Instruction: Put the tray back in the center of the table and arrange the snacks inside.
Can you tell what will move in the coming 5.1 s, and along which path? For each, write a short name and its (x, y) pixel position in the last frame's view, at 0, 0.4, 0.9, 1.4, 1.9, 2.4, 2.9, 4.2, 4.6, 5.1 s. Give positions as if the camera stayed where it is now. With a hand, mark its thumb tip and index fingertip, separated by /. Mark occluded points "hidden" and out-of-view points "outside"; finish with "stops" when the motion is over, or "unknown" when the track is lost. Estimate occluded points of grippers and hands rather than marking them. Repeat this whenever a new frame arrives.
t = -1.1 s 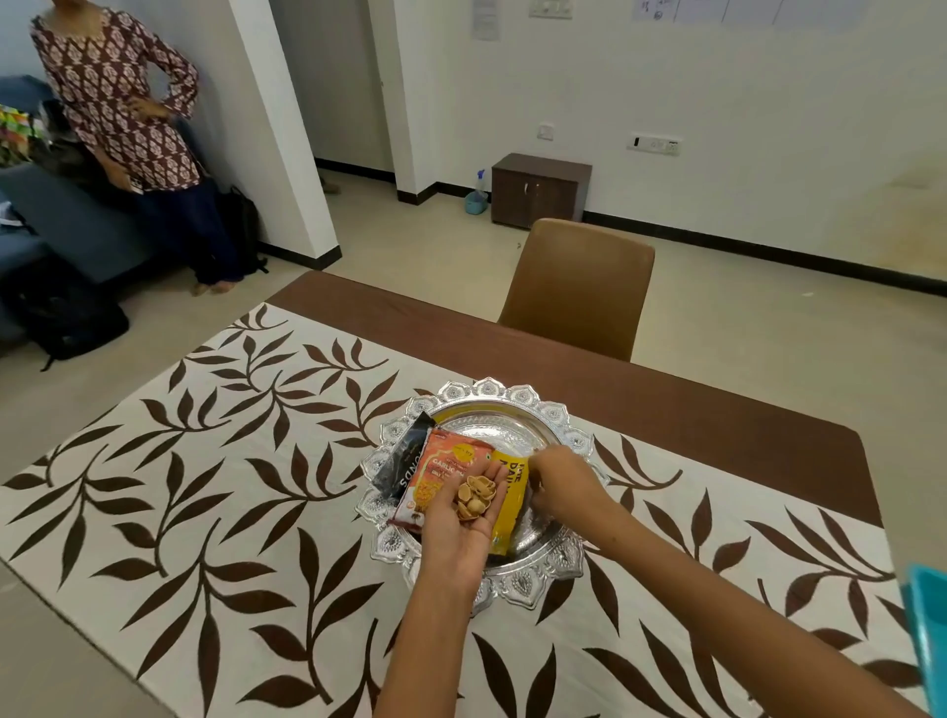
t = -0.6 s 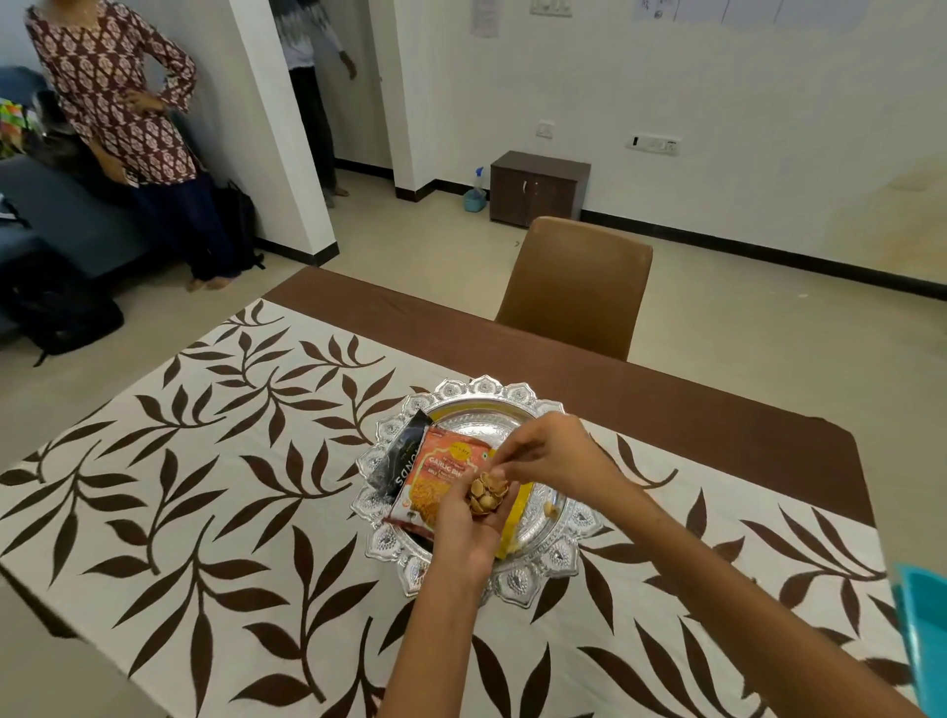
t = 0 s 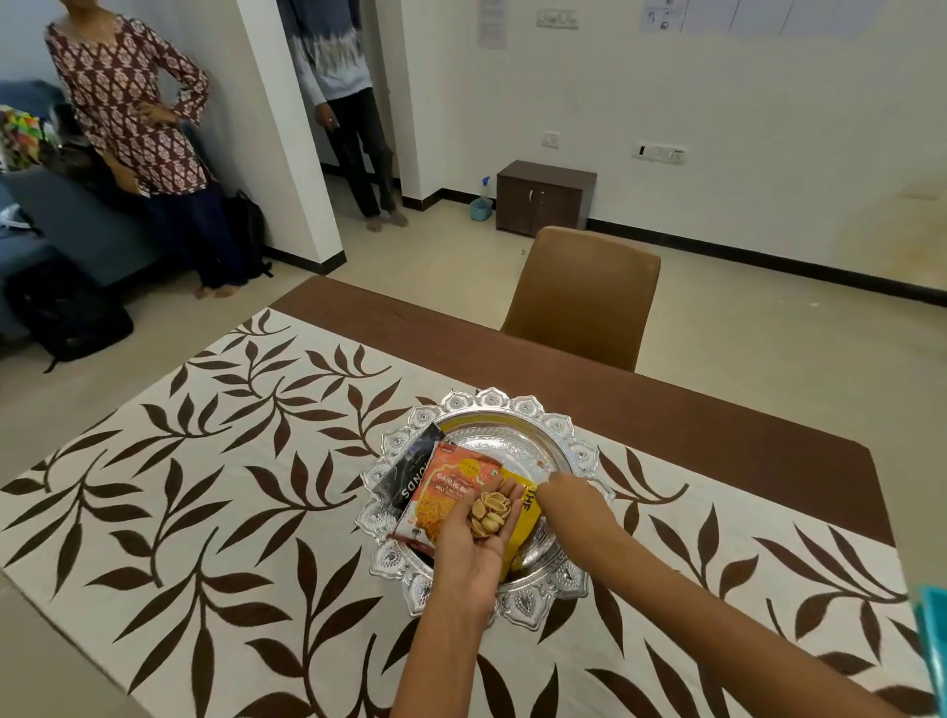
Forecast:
handful of nut shells: (490, 514) (486, 515) (488, 518) (486, 514) (499, 519) (487, 519) (492, 520) (507, 526) (515, 577) outside
left hand: (482, 491)/(509, 485) (480, 492)/(508, 486) (481, 497)/(503, 490) (477, 494)/(505, 485) (495, 490)/(514, 484) (479, 497)/(508, 488) (485, 494)/(512, 488) (492, 503)/(520, 488) (496, 546)/(529, 518) outside
right hand: (569, 506)/(555, 499) (542, 503)/(540, 502) (507, 490)/(499, 482) (551, 468)/(537, 465) (499, 503)/(495, 492) (545, 514)/(555, 484) (576, 500)/(559, 493) (569, 491)/(548, 470) (583, 543)/(546, 510) outside

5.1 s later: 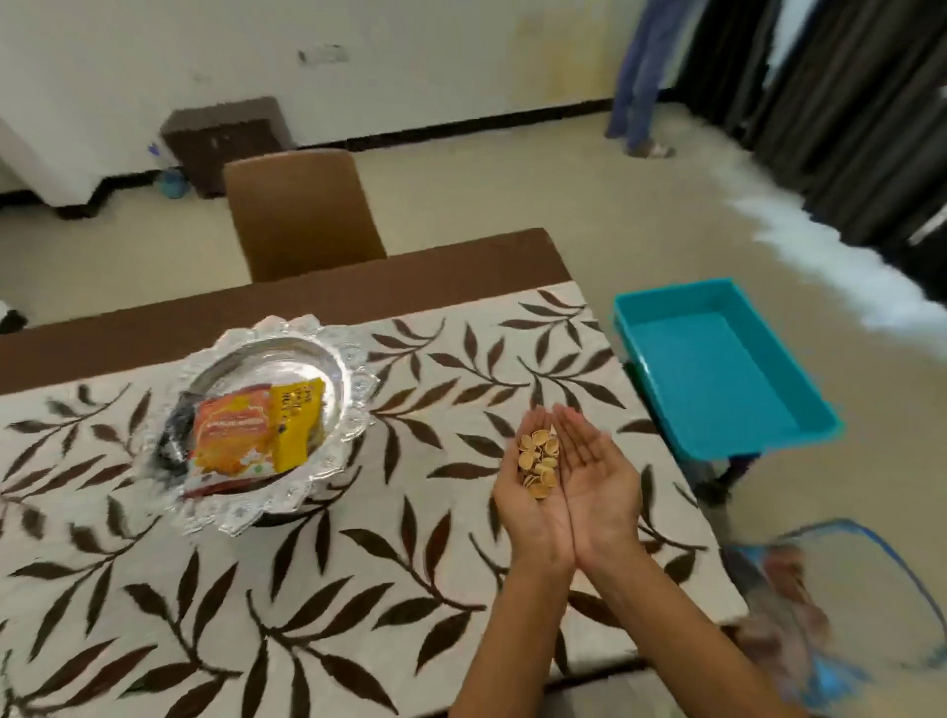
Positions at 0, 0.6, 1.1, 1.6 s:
handful of nut shells: (539, 462) outside outside outside
left hand: (525, 437)/(549, 413) outside outside outside
right hand: (589, 431)/(557, 411) outside outside outside

